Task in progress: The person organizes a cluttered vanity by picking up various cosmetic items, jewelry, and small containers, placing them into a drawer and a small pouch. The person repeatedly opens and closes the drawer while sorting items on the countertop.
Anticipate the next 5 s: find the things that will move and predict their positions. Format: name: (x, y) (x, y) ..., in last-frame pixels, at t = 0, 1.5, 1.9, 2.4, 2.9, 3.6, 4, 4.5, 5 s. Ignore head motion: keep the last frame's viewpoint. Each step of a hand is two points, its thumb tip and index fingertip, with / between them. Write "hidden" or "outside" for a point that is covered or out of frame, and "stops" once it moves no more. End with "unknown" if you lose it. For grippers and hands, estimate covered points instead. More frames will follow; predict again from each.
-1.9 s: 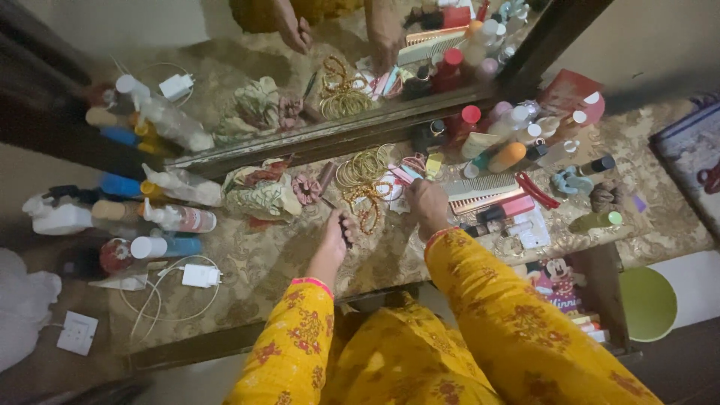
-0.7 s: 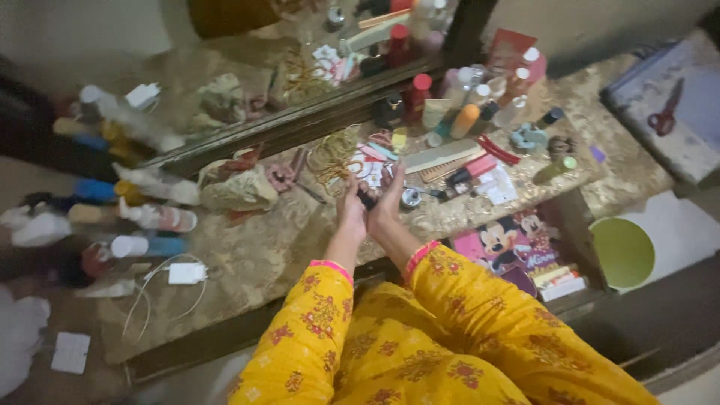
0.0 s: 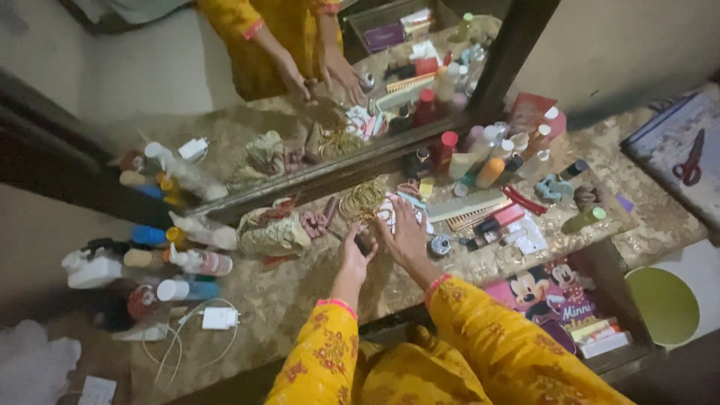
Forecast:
bunch of black hair pins: (362, 244) (324, 235) (323, 240) (287, 253) (259, 262) (383, 214) (432, 215) (458, 222) (448, 220)
crumpled pale green and red cloth: (273, 231) (273, 231) (273, 231) (273, 231) (258, 220) (269, 222) stops
left hand: (354, 226)/(360, 226) (304, 210)/(322, 212) (293, 223)/(317, 219) (252, 243)/(280, 233) (224, 251)/(256, 245) (377, 196)/(383, 190) (425, 194)/(431, 203) (462, 205)/(470, 203) (436, 200)/(436, 194)
right hand: (381, 223)/(396, 200) (402, 221)/(421, 185) (400, 222)/(416, 187) (347, 233)/(346, 220) (302, 234)/(304, 195) (399, 193)/(410, 179) (482, 206)/(487, 194) (522, 207)/(517, 199) (480, 227)/(480, 215)

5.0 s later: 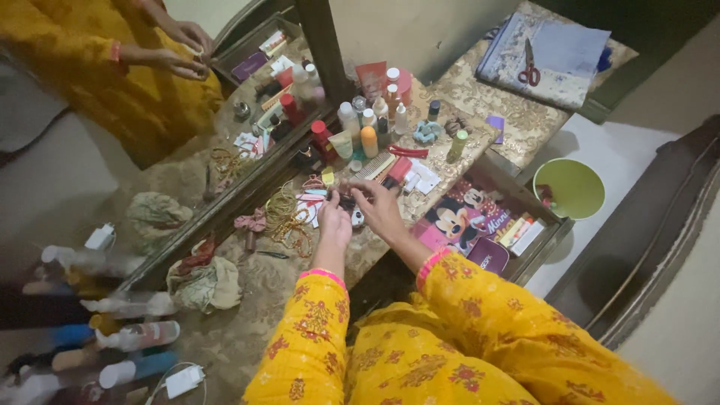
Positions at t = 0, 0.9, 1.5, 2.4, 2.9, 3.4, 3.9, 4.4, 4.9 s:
bunch of black hair pins: (344, 201) (354, 224) (356, 224) (353, 225) (356, 231) (353, 231) (275, 286) (200, 340) outside
left hand: (336, 192)/(334, 187) (341, 209)/(354, 202) (345, 206)/(356, 201) (340, 208)/(354, 209) (341, 206)/(357, 204) (342, 206)/(357, 200) (304, 224)/(314, 220) (204, 347)/(183, 342) outside
right hand: (355, 191)/(355, 183) (352, 234)/(354, 223) (355, 241)/(356, 222) (351, 251)/(348, 233) (351, 251)/(348, 233) (350, 254)/(351, 235) (343, 248)/(361, 210) (284, 285)/(271, 246) outside/(110, 403)

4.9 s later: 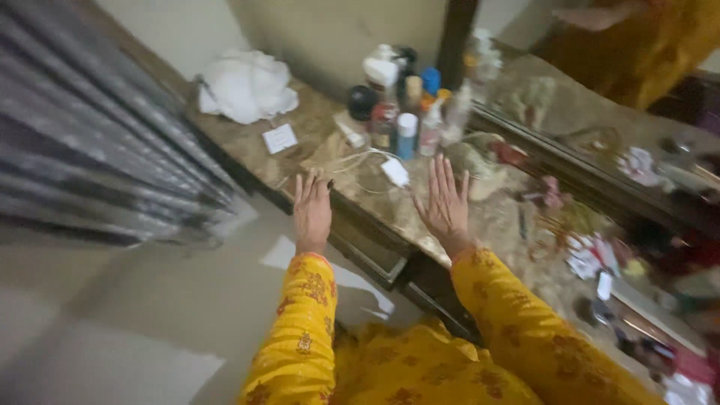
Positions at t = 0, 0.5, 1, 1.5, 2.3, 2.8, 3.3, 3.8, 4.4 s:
bunch of black hair pins: (330, 185) (213, 144) hidden hidden (204, 127) (239, 203) hidden hidden (205, 221)
grey zip pouch with blue lining: hidden hidden hidden hidden hidden hidden hidden (252, 205) (218, 191)
small dark wooden drawer: hidden hidden (279, 204) (279, 204) (279, 204) (257, 204) (265, 209) (237, 208) (237, 208)
left hand: (326, 189)/(323, 176) (214, 155)/(205, 137) (187, 167)/(186, 155) (159, 114)/(157, 101) (199, 126)/(206, 125) (230, 204)/(239, 201) (250, 208)/(251, 208) (231, 212)/(240, 211) (203, 221)/(206, 225)
right hand: (412, 196)/(433, 159) (289, 139)/(304, 102) (271, 137)/(284, 109) (218, 93)/(234, 69) (222, 144)/(243, 142) (238, 187)/(256, 184) (248, 201)/(260, 198) (242, 205)/(250, 208) (215, 196)/(227, 195)

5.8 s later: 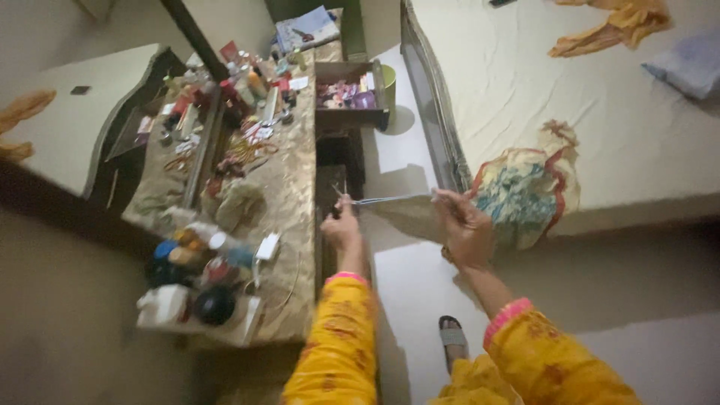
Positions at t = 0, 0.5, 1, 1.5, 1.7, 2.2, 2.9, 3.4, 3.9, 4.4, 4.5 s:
bunch of black hair pins: hidden hidden hidden (312, 18) (306, 16) (306, 34) hidden hidden hidden hidden hidden
grey zip pouch with blue lining: (394, 214) (379, 90) (365, 27) (313, 8) (303, 8) (314, 18) (313, 30) (319, 40) (307, 58) (278, 143) (272, 151)
left hand: (349, 191)/(342, 211) (378, 94)/(386, 107) (359, 35)/(366, 47) (315, 12)/(321, 20) (308, 11)/(315, 20) (308, 26)/(309, 36) (316, 41)/(318, 37) (310, 51)/(316, 51) (299, 73)/(303, 68) (271, 151)/(272, 148) (266, 160)/(267, 157)
right hand: (431, 208)/(431, 193) (401, 92)/(404, 87) (369, 28)/(376, 26) outside/(317, 8) (318, 3)/(313, 13) (326, 15)/(319, 14) (333, 31)/(320, 20) (339, 35)/(321, 24) (326, 48)/(300, 49) (277, 79)/(273, 85) (277, 87)/(275, 92)

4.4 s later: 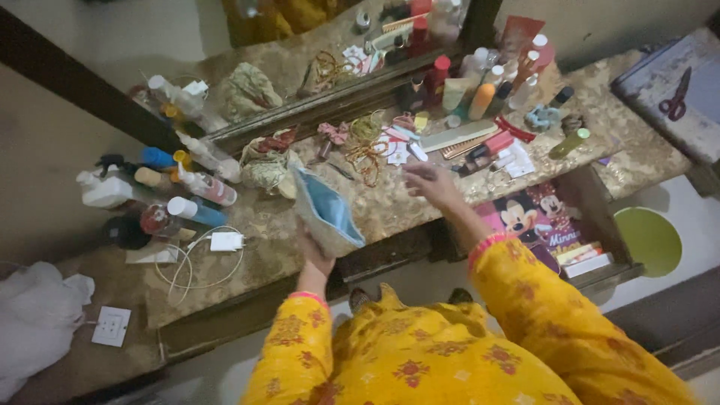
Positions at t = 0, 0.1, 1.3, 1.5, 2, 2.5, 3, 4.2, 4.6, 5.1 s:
grey zip pouch with blue lining: (326, 211) (312, 210) (308, 206) (302, 211) (301, 206) (311, 211) (255, 236) (260, 234) (266, 232) (287, 223)
left hand: (297, 217)/(321, 204) (283, 217)/(307, 204) (284, 210)/(304, 204) (279, 213)/(301, 206) (267, 211)/(284, 209) (279, 218)/(296, 208) (231, 243)/(246, 229) (242, 235)/(257, 224) (245, 235)/(262, 225) (265, 224)/(282, 215)
right hand: (407, 177)/(404, 169) (408, 174)/(408, 168) (395, 217)/(393, 214) (397, 215)/(400, 215) (345, 174)/(345, 175) (310, 185)/(305, 183) (326, 187)/(316, 187) (310, 197)/(305, 181) (332, 196)/(318, 187) (361, 191)/(347, 179)

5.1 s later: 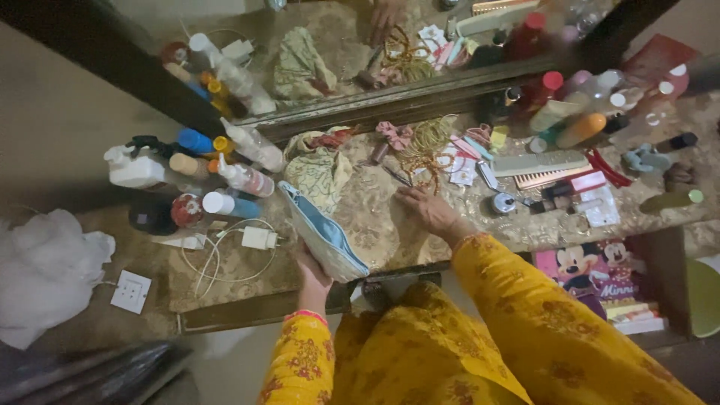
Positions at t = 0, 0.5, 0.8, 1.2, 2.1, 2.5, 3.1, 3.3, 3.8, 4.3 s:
grey zip pouch with blue lining: (323, 234) (328, 231) (333, 235) (357, 216) (378, 192) (379, 197) (366, 218) (349, 229) (340, 230) (339, 236)
left hand: (299, 233)/(317, 222) (307, 230)/(326, 220) (309, 235)/(329, 224) (319, 226)/(335, 211) (332, 193)/(353, 174) (325, 200)/(324, 182) (331, 225)/(335, 224) (321, 245)/(318, 221) (320, 251)/(315, 218) (317, 260)/(314, 218)
right hand: (412, 212)/(398, 195) (417, 207)/(414, 201) (409, 201)/(405, 186) (415, 176)/(416, 170) (391, 245)/(405, 207) (389, 227)/(392, 214) (385, 238)/(369, 235) (367, 255)/(354, 252) (377, 201)/(378, 190) (372, 192)/(377, 185)

